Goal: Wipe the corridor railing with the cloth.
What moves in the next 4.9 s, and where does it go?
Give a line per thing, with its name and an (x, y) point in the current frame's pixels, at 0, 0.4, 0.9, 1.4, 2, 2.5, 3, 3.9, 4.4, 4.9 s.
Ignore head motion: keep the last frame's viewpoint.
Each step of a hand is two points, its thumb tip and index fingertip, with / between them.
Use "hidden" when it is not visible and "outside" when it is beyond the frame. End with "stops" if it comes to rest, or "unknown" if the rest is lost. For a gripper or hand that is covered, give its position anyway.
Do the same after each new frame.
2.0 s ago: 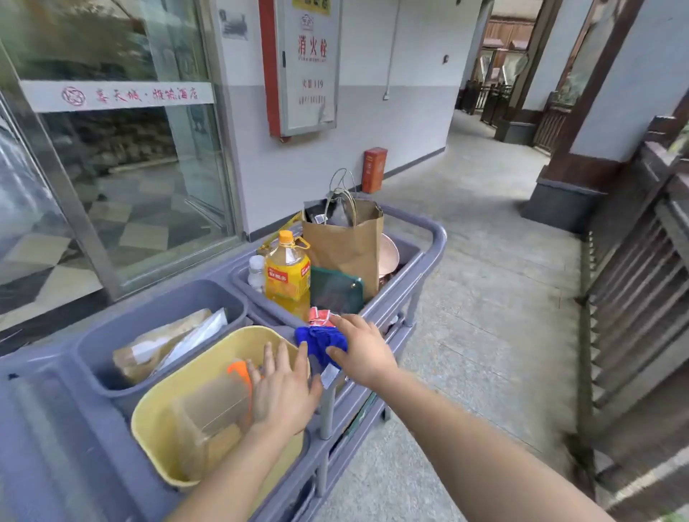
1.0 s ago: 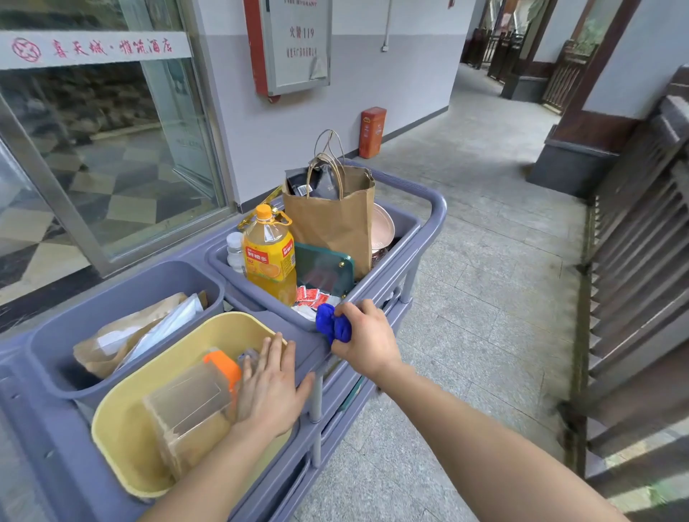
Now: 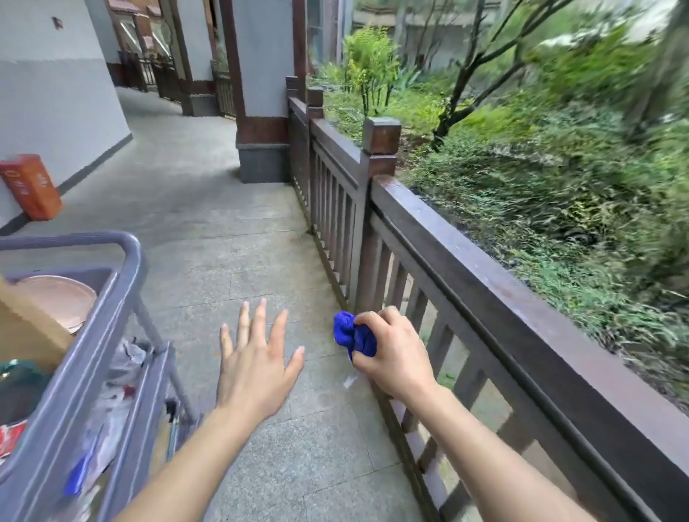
blue cloth: (354, 335) (493, 324) outside outside outside outside outside (576, 334) (601, 343) (576, 334)
left hand: (300, 344)/(282, 309) (446, 320)/(431, 285) (634, 388)/(637, 351) (633, 408)/(629, 389) (632, 408)/(631, 390) (632, 407)/(633, 387) (592, 368)/(606, 355) (459, 239)/(462, 240) stops
right hand: (358, 352)/(358, 326) (503, 342)/(498, 308) outside outside outside (683, 432)/outside (679, 402)/outside (578, 322)/(580, 335) (572, 331)/(611, 342) (568, 330)/(568, 323)

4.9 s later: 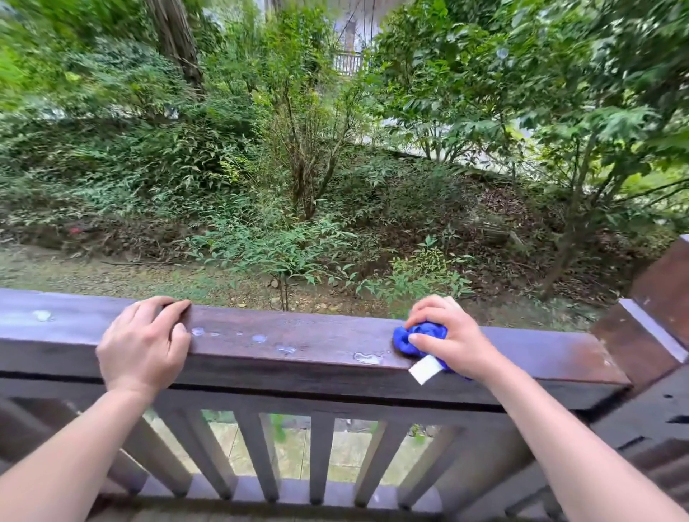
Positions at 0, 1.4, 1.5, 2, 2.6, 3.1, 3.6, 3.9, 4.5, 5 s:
blue cloth: (422, 340) (386, 352) (383, 338) (359, 333) (308, 330) (291, 337) (270, 348) (256, 340) (218, 325) (190, 325)
left hand: (176, 321)/(181, 307) (174, 323)/(181, 307) (175, 322)/(182, 307) (175, 323)/(183, 308) (176, 326)/(184, 310) (175, 326)/(182, 311) (179, 327)/(182, 314) (164, 327)/(172, 317) (144, 330)/(152, 309) (145, 332)/(152, 309)
right hand: (412, 341)/(406, 334) (370, 364)/(372, 336) (368, 344)/(372, 321) (343, 340)/(351, 319) (293, 329)/(304, 313) (275, 349)/(289, 329) (251, 364)/(264, 341) (232, 355)/(249, 333) (201, 320)/(222, 312) (160, 332)/(183, 322)

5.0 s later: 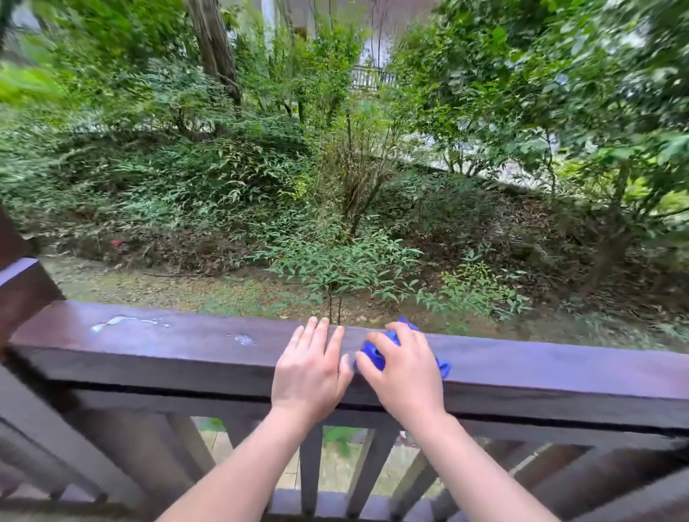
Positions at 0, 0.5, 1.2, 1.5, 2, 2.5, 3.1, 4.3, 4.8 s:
blue cloth: (384, 349) (385, 355) (332, 349) (300, 344) (269, 333) (251, 338) (199, 334) (162, 324) (141, 317)
left hand: (341, 355)/(333, 332) (337, 351)/(334, 327) (229, 361)/(233, 345) (204, 338)/(203, 336) (208, 341)/(206, 338) (206, 340)/(202, 339) (75, 313)/(85, 308) outside outside
right hand: (363, 356)/(371, 345) (373, 356)/(379, 346) (315, 360)/(324, 349) (281, 354)/(292, 341) (258, 330)/(270, 320) (236, 338)/(249, 324) (175, 346)/(194, 330) (145, 317)/(161, 299) (126, 307)/(145, 293)

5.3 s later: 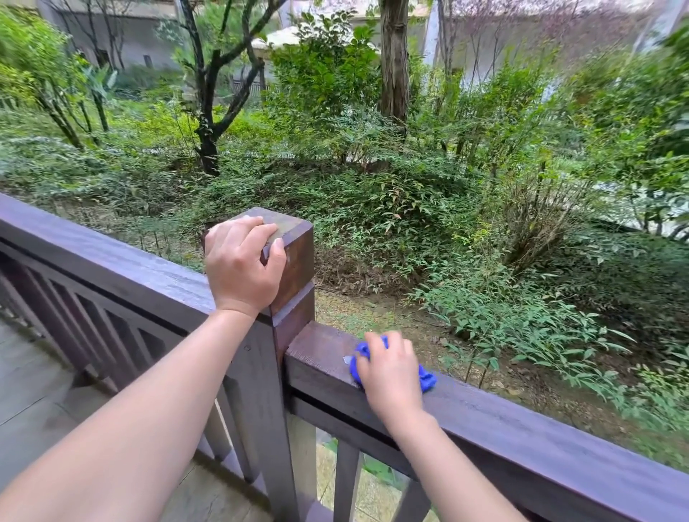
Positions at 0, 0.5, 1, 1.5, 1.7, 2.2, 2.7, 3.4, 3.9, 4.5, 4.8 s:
blue cloth: (371, 363) (356, 377) (378, 367) (355, 353) (346, 347) (323, 352) (356, 351) (397, 363) (341, 347) (356, 381) (352, 414)
left hand: (272, 235)/(271, 229) (271, 234)/(271, 230) (270, 234)/(271, 229) (271, 236)/(272, 230) (271, 237)/(272, 231) (271, 236)/(272, 230) (271, 235)/(272, 229) (271, 234)/(273, 230) (271, 235)/(272, 230) (289, 304)/(274, 269) (257, 442)/(216, 393)
right hand: (361, 354)/(370, 341) (349, 374)/(351, 354) (375, 354)/(381, 341) (343, 345)/(353, 331) (310, 355)/(325, 334) (306, 367)/(314, 343) (347, 352)/(355, 335) (378, 373)/(392, 355) (330, 356)/(333, 335) (356, 397)/(339, 369) (354, 434)/(331, 401)

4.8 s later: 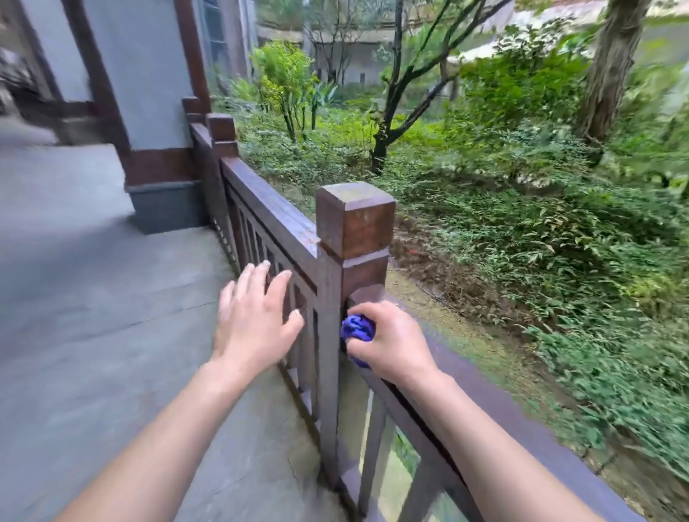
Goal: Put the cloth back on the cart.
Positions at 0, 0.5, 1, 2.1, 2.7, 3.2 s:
blue cloth: (358, 332) (232, 399) outside hidden hidden hidden
left hand: (292, 315)/(281, 276) (152, 405)/(127, 351) outside unknown
right hand: (353, 344)/(348, 317) (224, 412)/(217, 376) outside unknown

